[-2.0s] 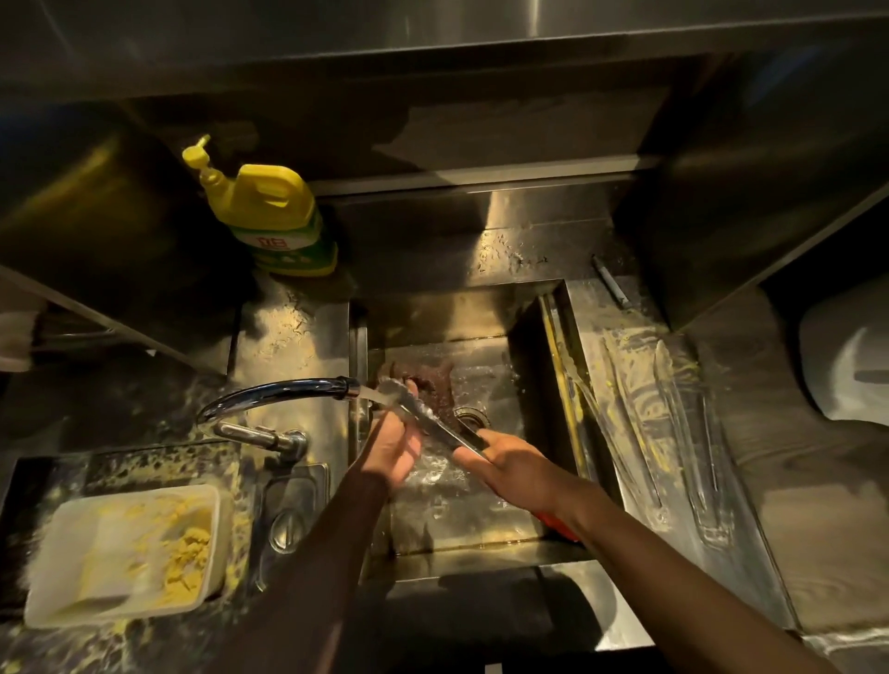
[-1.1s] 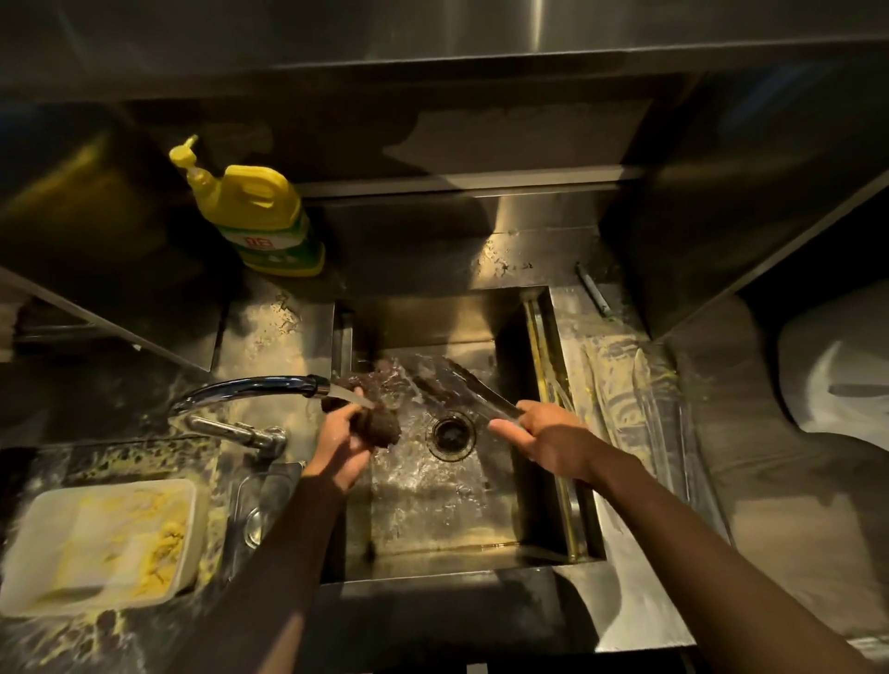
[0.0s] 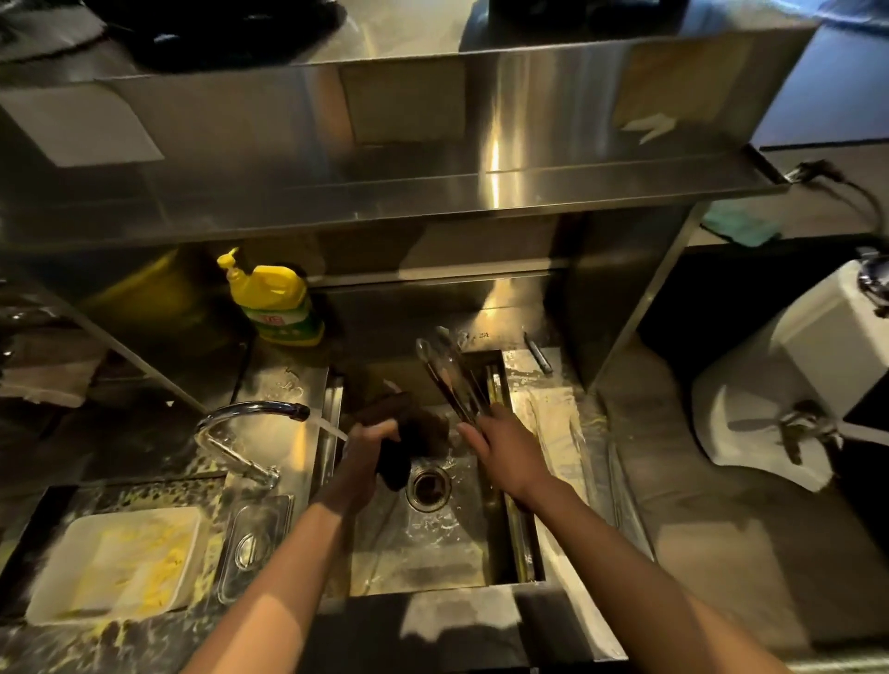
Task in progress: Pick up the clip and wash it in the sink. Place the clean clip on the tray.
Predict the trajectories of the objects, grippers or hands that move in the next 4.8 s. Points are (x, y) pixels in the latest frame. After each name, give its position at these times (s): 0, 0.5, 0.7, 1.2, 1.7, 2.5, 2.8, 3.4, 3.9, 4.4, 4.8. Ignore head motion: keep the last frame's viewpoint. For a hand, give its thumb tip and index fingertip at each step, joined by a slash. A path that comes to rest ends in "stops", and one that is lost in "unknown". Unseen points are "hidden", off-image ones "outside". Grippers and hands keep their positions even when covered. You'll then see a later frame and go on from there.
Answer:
red-handled metal tongs: (469, 403) (572, 424) (673, 484) outside outside outside outside outside outside hidden hidden
clear plastic tongs: (550, 438) (550, 438) (550, 438) (550, 438) (550, 438) (550, 438) (550, 438) (550, 438) (550, 438) (550, 438) (532, 457)
dark brown cloth: (389, 447) (453, 443) (542, 473) outside outside outside outside outside (719, 573) (522, 509) (480, 475)
left hand: (404, 426)/(412, 429) (471, 417)/(475, 414) (567, 452)/(566, 447) outside outside outside outside outside (726, 541)/(748, 557) (510, 490)/(542, 491) (471, 467)/(483, 461)
right hand: (461, 423)/(464, 435) (549, 432)/(545, 442) (651, 488)/(643, 507) outside outside outside outside outside (819, 554)/(820, 588) (574, 501)/(589, 488) (522, 481)/(535, 459)

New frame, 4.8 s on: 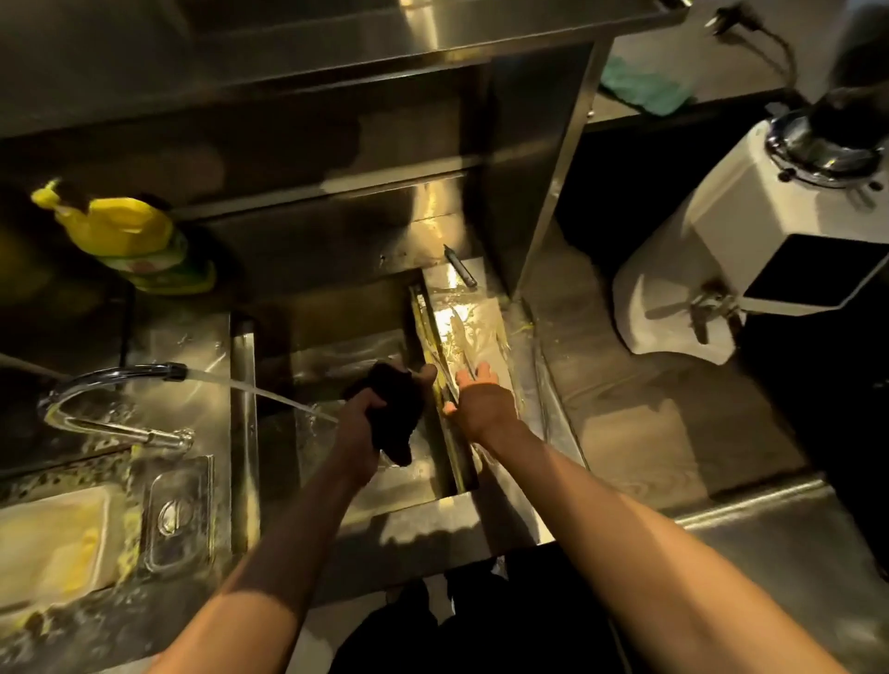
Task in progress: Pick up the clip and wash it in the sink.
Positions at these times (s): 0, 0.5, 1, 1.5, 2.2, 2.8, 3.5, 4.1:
clear plastic tongs: (461, 375) (445, 371) (334, 406) (314, 408) (329, 403) (360, 376) (306, 399) (321, 403)
dark brown cloth: (394, 406) (362, 409) (280, 389) (261, 397) (273, 392) (277, 379) (288, 387) (264, 403)
left hand: (383, 399)/(397, 390) (358, 387)/(368, 389) (226, 350)/(288, 362) (261, 354)/(268, 374) (281, 364)/(279, 383) (225, 377)/(258, 365) (275, 349)/(293, 371) (282, 373)/(272, 378)
right hand: (448, 402)/(461, 377) (444, 393)/(454, 389) (338, 410)/(358, 432) (315, 421)/(347, 440) (333, 418)/(367, 434) (356, 394)/(371, 411) (311, 403)/(336, 425) (311, 409)/(360, 419)

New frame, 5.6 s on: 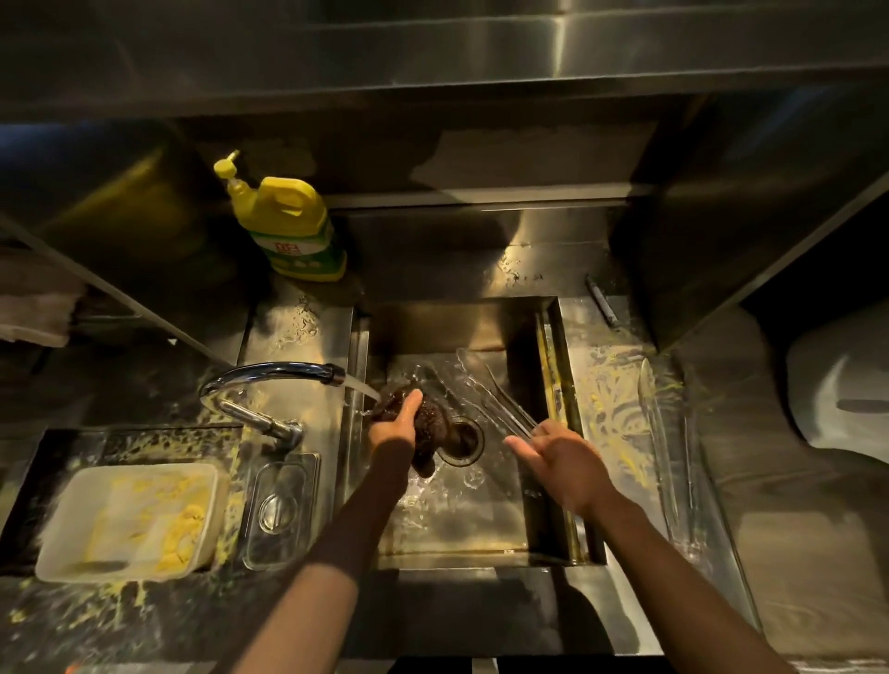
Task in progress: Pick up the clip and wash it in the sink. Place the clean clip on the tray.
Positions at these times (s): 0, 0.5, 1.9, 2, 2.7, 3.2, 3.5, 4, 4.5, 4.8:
clear plastic tongs: (514, 417) (557, 413) outside outside outside outside outside hidden outside outside
dark brown cloth: (420, 428) (455, 431) (837, 515) outside outside outside outside outside outside (768, 544)
left hand: (418, 390)/(402, 412) (463, 394)/(452, 397) outside outside outside outside outside outside outside (789, 499)/(794, 516)
right hand: (509, 439)/(534, 475) (553, 418)/(557, 453) outside outside outside outside outside outside outside (844, 505)/(849, 495)

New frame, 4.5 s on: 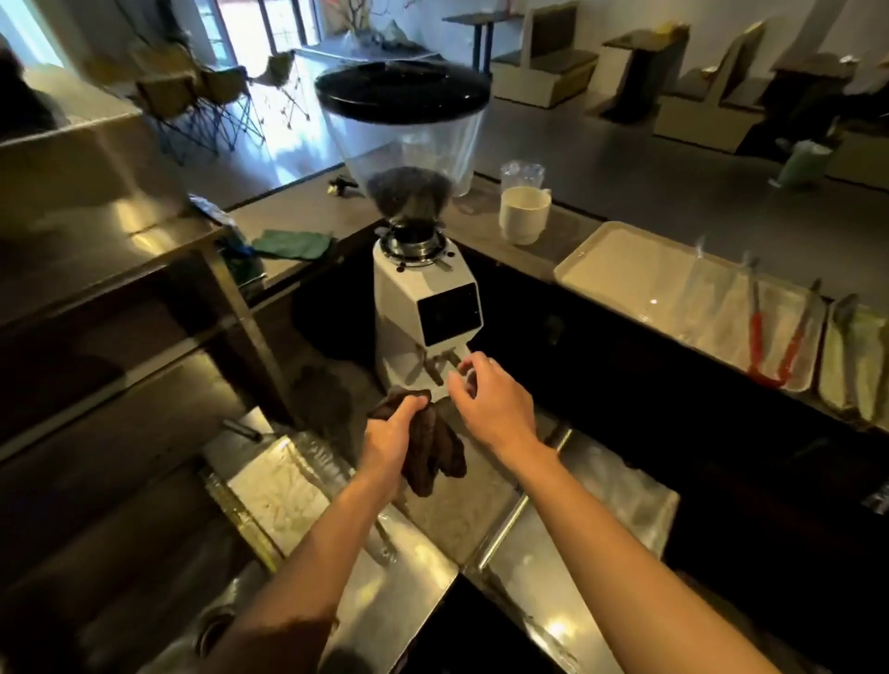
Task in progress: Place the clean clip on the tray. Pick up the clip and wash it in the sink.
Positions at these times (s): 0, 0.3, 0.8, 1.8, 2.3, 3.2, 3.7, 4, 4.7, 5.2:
clear plastic tongs: (347, 489) (347, 489) (347, 489) (262, 535) (140, 645) outside outside (100, 662) (114, 639) outside
dark brown cloth: (428, 442) (307, 536) (268, 566) (167, 595) outside outside outside outside outside outside
left hand: (428, 399)/(429, 412) (299, 499)/(308, 507) (256, 553)/(271, 544) (146, 593)/(165, 574) outside outside outside outside outside outside
right hand: (451, 370)/(461, 370) (333, 474)/(344, 462) (306, 513)/(320, 486) (263, 542)/(266, 537) (125, 656)/outside outside outside outside/(143, 657) (85, 665)/(147, 655) outside

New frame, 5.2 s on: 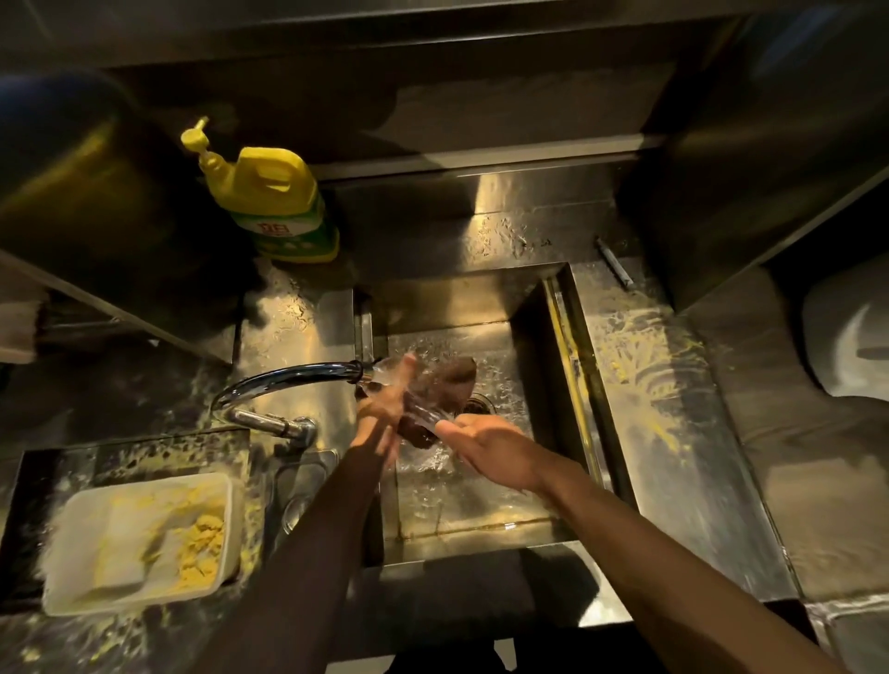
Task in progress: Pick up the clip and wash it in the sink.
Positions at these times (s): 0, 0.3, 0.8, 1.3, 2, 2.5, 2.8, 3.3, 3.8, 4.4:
clear plastic tongs: (438, 420) (432, 414) (470, 418) (480, 402) (571, 370) (691, 357) (790, 355) outside outside hidden
dark brown cloth: (435, 395) (432, 376) (426, 403) (401, 398) (472, 406) (534, 395) (582, 383) (719, 396) outside outside
left hand: (411, 345)/(412, 381) (412, 337)/(417, 362) (423, 361)/(435, 377) (425, 367)/(420, 393) (479, 382)/(471, 384) (550, 357)/(519, 352) (598, 346)/(592, 339) (786, 358)/(759, 356) outside outside
right hand: (437, 423)/(457, 453) (432, 420)/(457, 446) (448, 416)/(475, 438) (476, 415)/(521, 429) (531, 380)/(565, 418) (607, 358)/(607, 379) (666, 356)/(644, 374) (846, 383)/(806, 398) outside outside

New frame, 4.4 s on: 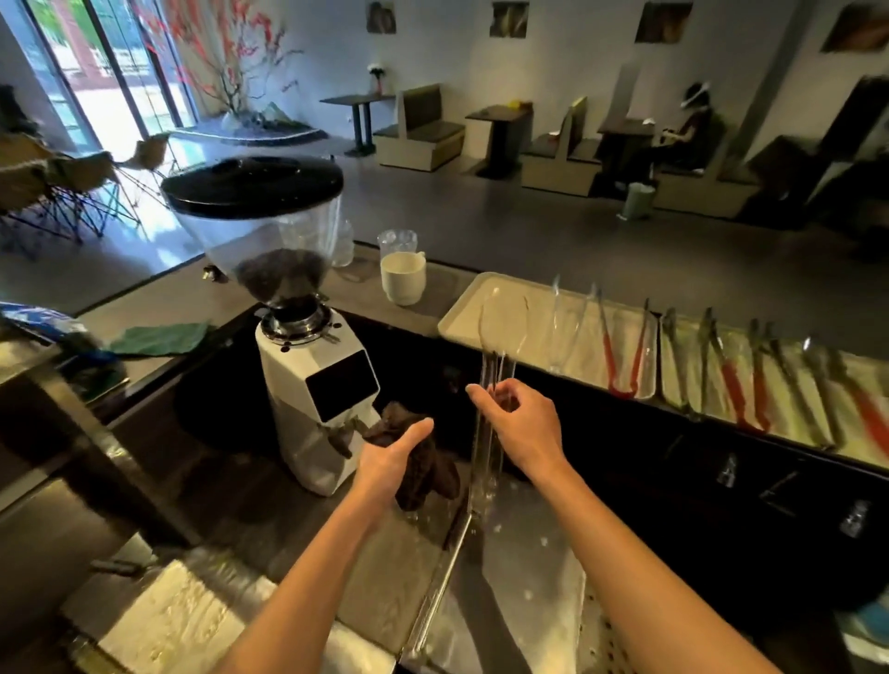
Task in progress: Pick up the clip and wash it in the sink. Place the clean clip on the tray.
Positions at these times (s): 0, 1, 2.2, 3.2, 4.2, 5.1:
clear plastic tongs: (493, 396) (524, 301) (467, 332) hidden hidden hidden
dark brown cloth: (418, 459) (469, 358) (152, 635) outside outside outside
left hand: (433, 422)/(423, 425) (479, 316)/(471, 328) (141, 583)/(162, 584) outside outside outside
right hand: (471, 384)/(488, 403) (502, 292)/(520, 304) (141, 556)/(174, 550) outside outside outside

